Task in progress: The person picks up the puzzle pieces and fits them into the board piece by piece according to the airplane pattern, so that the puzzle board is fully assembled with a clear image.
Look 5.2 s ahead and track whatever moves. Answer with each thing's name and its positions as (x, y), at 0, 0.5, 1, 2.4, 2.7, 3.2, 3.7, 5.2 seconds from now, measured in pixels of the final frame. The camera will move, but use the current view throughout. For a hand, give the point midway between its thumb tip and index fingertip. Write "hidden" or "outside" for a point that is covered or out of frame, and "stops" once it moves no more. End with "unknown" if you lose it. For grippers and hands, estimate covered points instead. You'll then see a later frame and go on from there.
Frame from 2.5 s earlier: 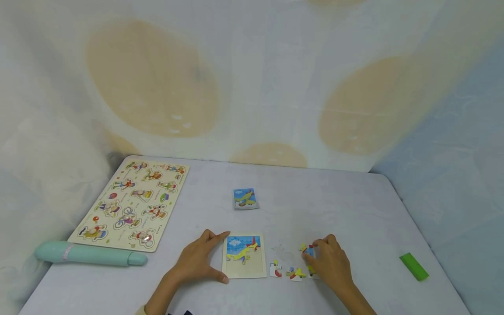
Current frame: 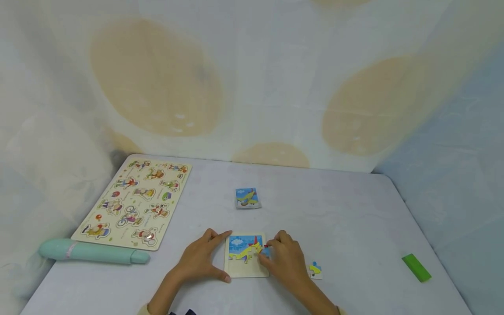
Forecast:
white puzzle piece with red airplane nose: (278, 269) (278, 269) (278, 269) (278, 269) (278, 267) (279, 268) (281, 267) (263, 267)
right hand: (264, 251) (257, 252) (252, 266) (276, 269) (276, 268) (275, 268) (277, 270) (261, 267)

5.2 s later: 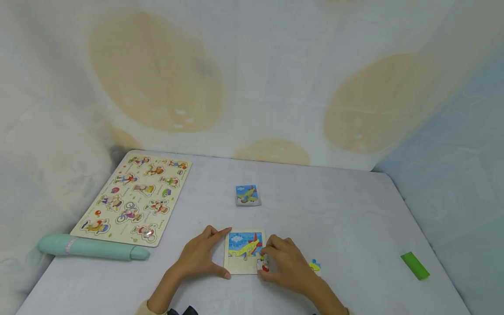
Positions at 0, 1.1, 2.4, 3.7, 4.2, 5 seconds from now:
white puzzle piece with red airplane nose: (263, 264) (238, 261) stops
yellow, red and white puzzle piece: hidden (298, 271) (298, 271) (296, 270) (296, 271) (276, 263)
right hand: (261, 265) (236, 260) (234, 272) (298, 276) (298, 275) (277, 265)

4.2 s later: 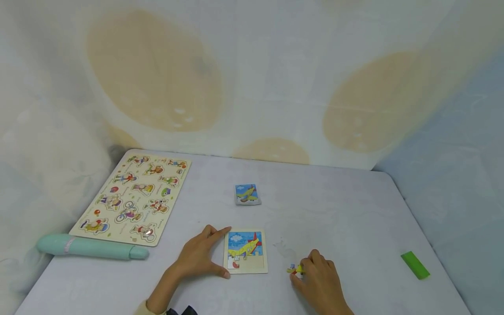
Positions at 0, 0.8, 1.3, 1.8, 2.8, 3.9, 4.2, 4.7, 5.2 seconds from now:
yellow, red and white puzzle piece: (296, 270) (276, 263) (262, 262) (250, 261) (246, 261) stops
right hand: (298, 274) (276, 265) (260, 265) (250, 263) (244, 279) (291, 266) (308, 268) (317, 270) (317, 271)

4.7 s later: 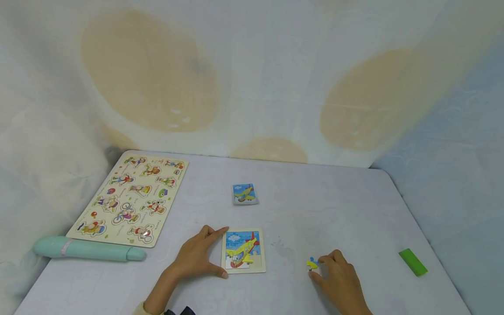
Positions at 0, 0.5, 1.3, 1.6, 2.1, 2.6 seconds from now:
puzzle piece with yellow wing tip: (313, 264) (312, 265) (296, 262) (282, 261) (260, 261) (255, 260)
right hand: (315, 269) (314, 269) (298, 266) (283, 265) (262, 264) (258, 264)

